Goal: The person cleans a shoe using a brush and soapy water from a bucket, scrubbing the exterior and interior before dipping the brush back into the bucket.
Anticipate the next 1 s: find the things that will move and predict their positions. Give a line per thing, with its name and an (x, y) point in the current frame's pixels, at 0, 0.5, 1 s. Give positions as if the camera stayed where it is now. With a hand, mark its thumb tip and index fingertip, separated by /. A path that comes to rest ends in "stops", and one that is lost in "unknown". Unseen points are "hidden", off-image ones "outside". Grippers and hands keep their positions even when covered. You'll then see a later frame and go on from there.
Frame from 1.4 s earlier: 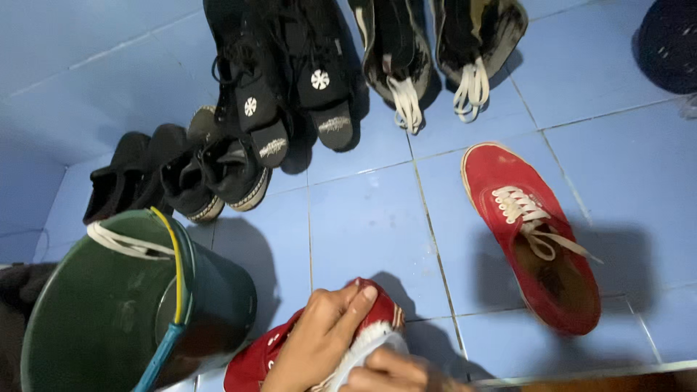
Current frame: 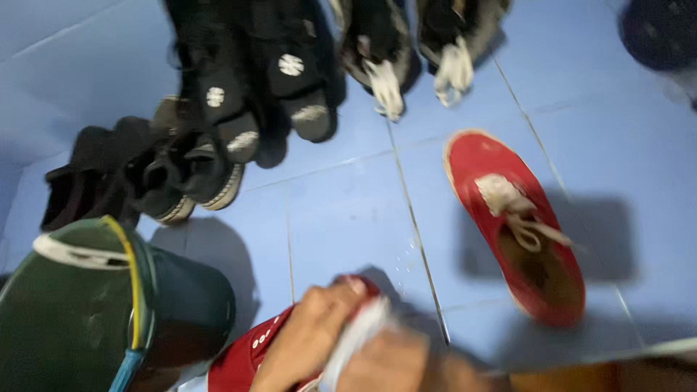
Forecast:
pale blue scrub brush: (357, 340) (369, 312) (402, 298)
left hand: (366, 290)/(373, 331) (358, 280)/(342, 317) (368, 281)/(344, 319)
right hand: (374, 335)/(370, 349) (342, 362)/(354, 367) (382, 310)/(392, 306)

